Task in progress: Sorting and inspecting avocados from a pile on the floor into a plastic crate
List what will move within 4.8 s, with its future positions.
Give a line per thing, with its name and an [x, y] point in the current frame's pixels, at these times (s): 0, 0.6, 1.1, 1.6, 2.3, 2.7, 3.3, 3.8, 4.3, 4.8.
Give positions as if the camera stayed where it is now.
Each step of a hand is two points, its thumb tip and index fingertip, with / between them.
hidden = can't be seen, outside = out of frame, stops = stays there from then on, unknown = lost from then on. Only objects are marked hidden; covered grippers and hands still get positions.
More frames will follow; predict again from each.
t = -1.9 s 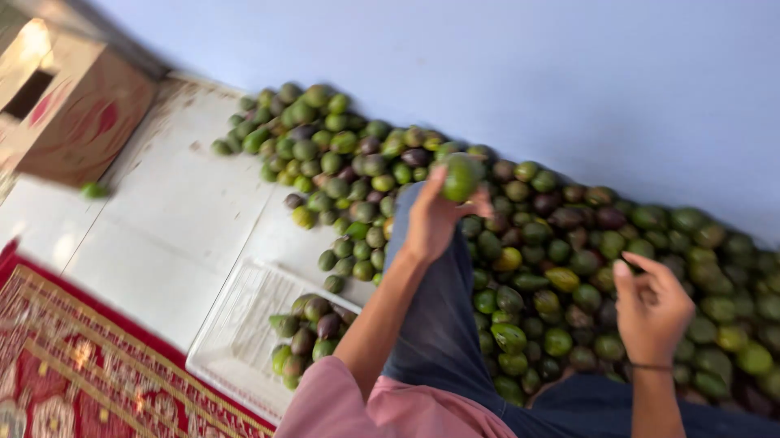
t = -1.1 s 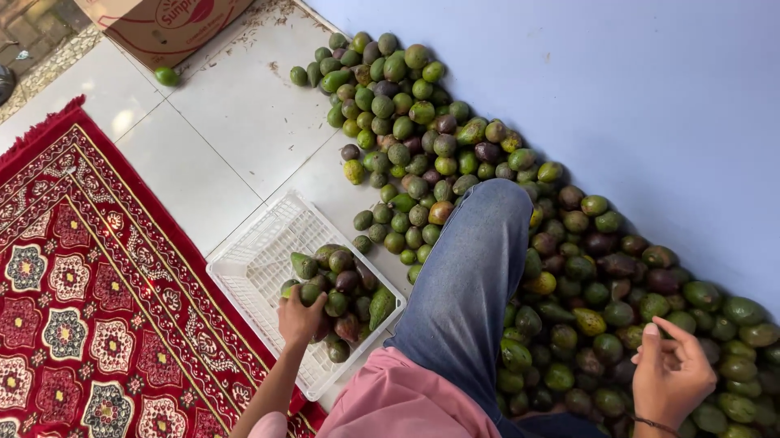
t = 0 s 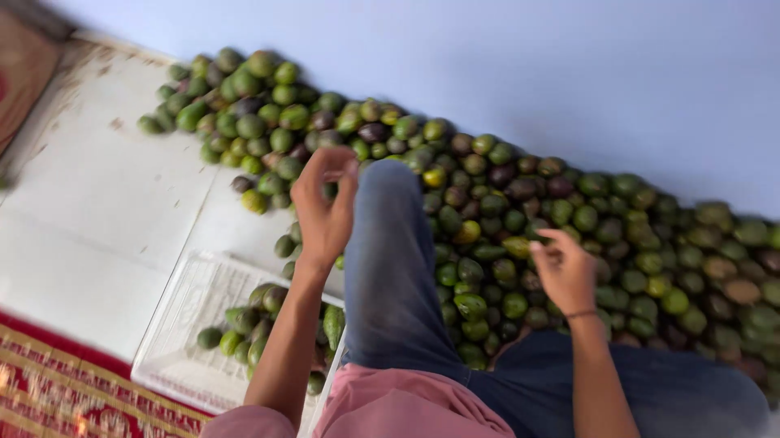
dark pear-shaped avocado: hidden hidden [545, 178] [598, 197] [623, 202] [634, 208] [605, 197] [604, 192] [609, 193] [534, 166]
left hand: [354, 165]/[358, 158] [494, 225]/[496, 206] [498, 219]/[497, 198] [560, 190]/[576, 204] [555, 187]/[559, 195] [568, 205]/[589, 157] [555, 205]/[547, 212] [559, 211]/[548, 204] [564, 206]/[555, 204] [514, 164]/[517, 175]
right hand: [536, 246]/[539, 235] [533, 212]/[537, 196] [523, 183]/[537, 189] [576, 216]/[575, 191] [579, 215]/[563, 196] [602, 213]/[553, 223] [579, 213]/[548, 235] [575, 214]/[556, 234] [563, 218]/[588, 176] [542, 241]/[553, 201]

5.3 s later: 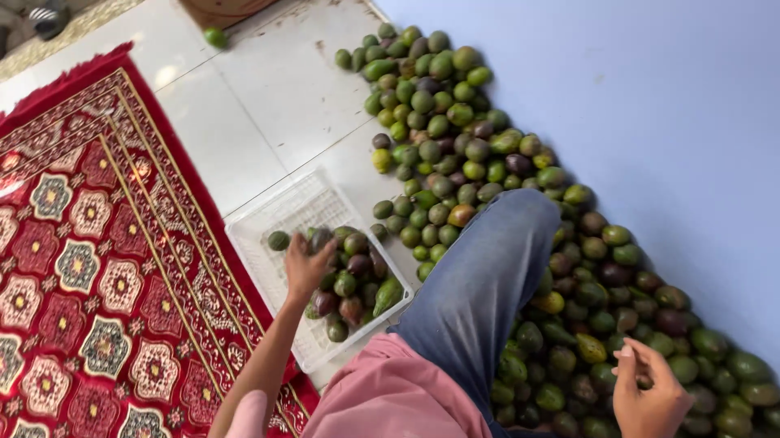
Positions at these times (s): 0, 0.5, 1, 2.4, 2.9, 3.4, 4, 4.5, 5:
dark pear-shaped avocado: [319, 241] [283, 285] [301, 268] stops
reddish-brown avocado: [738, 340] [738, 340] [738, 340] [738, 340] [706, 296] outside outside outside outside
left hand: [335, 241]/[314, 246] [306, 293]/[304, 296] [538, 185]/[545, 189] [596, 315]/[603, 299] [612, 305]/[628, 286] outside outside outside [779, 307]/[744, 298]
right hand: [631, 347]/[627, 340] [621, 347]/[617, 341] [609, 378]/[621, 366] [659, 328]/[681, 321] [650, 301]/[667, 278] outside outside outside outside

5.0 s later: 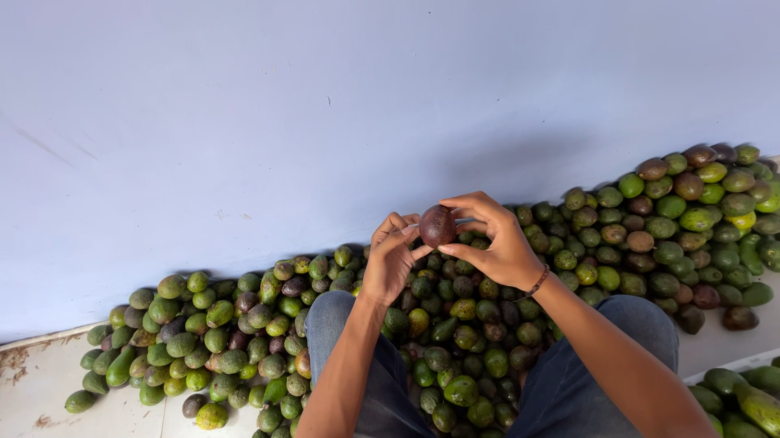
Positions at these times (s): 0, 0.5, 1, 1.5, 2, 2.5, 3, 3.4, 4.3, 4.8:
reddish-brown avocado: [438, 226] [430, 228] [422, 236] [441, 227] [353, 252] outside hidden hidden hidden hidden
round dark brown avocado: hidden hidden hidden hidden hidden hidden hidden hidden [420, 261] [446, 222]
left hand: [411, 227]/[402, 239] [417, 244]/[407, 223] [410, 243]/[396, 217] [422, 226]/[436, 217] [334, 243]/[342, 224] outside outside [319, 238]/[308, 218] [412, 239]/[407, 230] [429, 200]/[435, 206]
right hand: [441, 244]/[440, 201] [451, 233]/[447, 230] [443, 247]/[438, 222] [458, 234]/[462, 222] [470, 219]/[467, 209] [475, 213]/[477, 206] [494, 206]/[495, 201] [515, 202]/[515, 198] [414, 266]/[422, 254] [451, 232]/[435, 205]

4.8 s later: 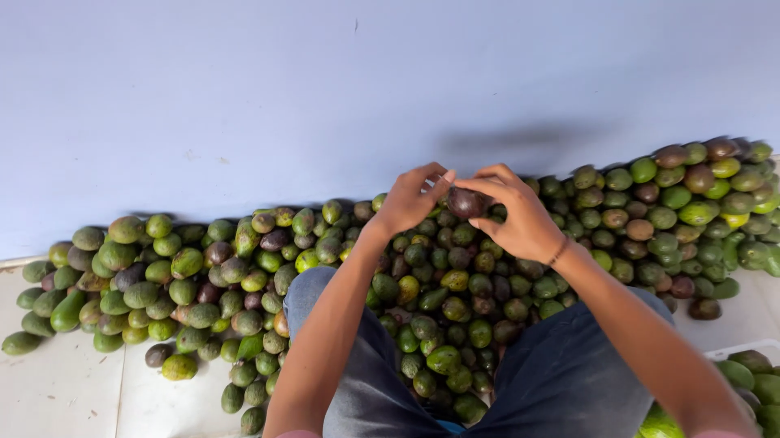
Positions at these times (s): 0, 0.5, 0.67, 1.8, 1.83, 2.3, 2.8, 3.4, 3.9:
round dark brown avocado: [467, 201] [490, 215] [482, 218] [445, 188] [447, 190] [452, 195] [447, 199] [466, 211] [478, 218]
left hand: [453, 174]/[454, 179] [486, 224]/[486, 203] [477, 228]/[473, 205] [440, 198]/[441, 176] [440, 199]/[441, 176] [439, 195]/[456, 176] [427, 191]/[459, 196] [454, 200]/[473, 203] [456, 205]/[475, 235]
right hand: [471, 214]/[457, 180] [497, 234]/[498, 189] [487, 241]/[486, 191] unknown

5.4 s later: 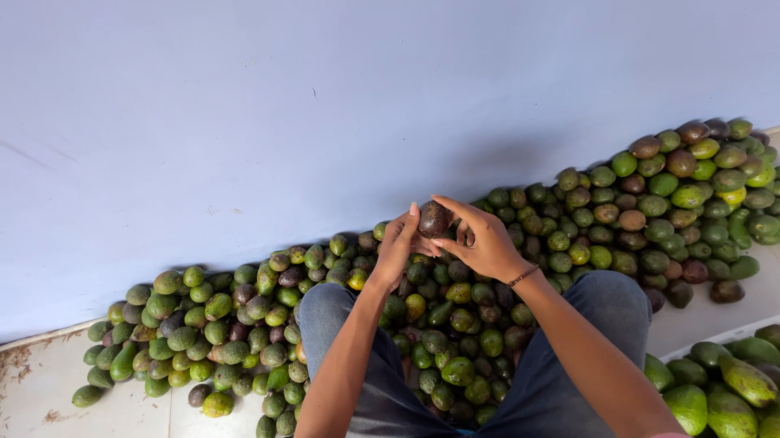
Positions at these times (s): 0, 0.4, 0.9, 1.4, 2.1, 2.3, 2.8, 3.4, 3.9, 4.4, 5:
round dark brown avocado: [433, 220] [446, 207] [446, 199] hidden hidden hidden hidden hidden hidden hidden hidden
dark purple avocado: hidden hidden hidden hidden hidden [385, 234] [437, 210] [176, 423] outside outside hidden
left hand: [415, 207]/[439, 226] [421, 212]/[443, 227] [449, 229]/[442, 234] [392, 208]/[391, 212] [348, 196]/[349, 201] [353, 196]/[353, 199] [422, 205]/[440, 216] [177, 423]/outside outside outside [347, 244]/[340, 228]
right hand: [436, 239]/[438, 194] [446, 218]/[446, 197] [442, 219]/[448, 244] [447, 216]/[448, 220] [368, 265]/[370, 247] [378, 246]/[383, 223] [427, 226]/[443, 190] [449, 219]/[451, 217] [456, 211]/[461, 210] [461, 211]/[467, 212] [454, 221]/[452, 218]

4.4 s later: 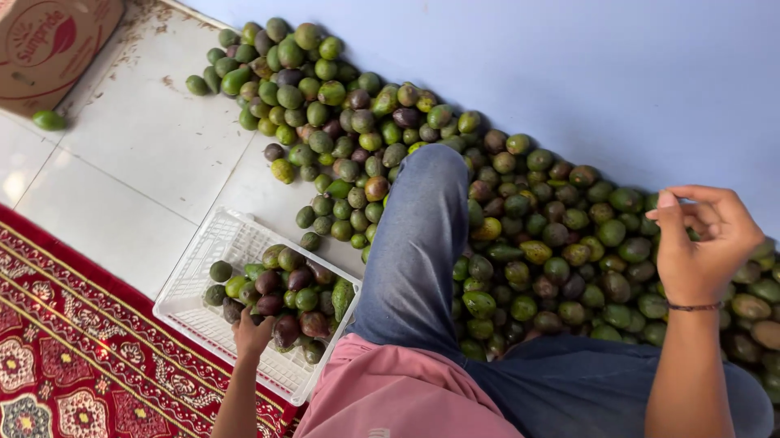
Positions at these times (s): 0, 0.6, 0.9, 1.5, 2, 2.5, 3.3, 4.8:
bright green avocado: hidden hidden hidden hidden [522, 190] [641, 164] [635, 190] [647, 194]
left hand: [272, 315]/[251, 303] [544, 129]/[553, 107] [557, 166]/[560, 164] [581, 158]/[592, 143] [593, 129]/[593, 118] [632, 137]/[648, 178] [630, 159]/[639, 191] [640, 186]/[655, 170]
right hand: [668, 190]/[674, 196] [637, 192]/[638, 188] [552, 214]/[551, 213] [452, 220]/[458, 211] [500, 204]/[535, 177] [628, 186]/[687, 153] [617, 198]/[681, 183] [615, 201]/[684, 177]

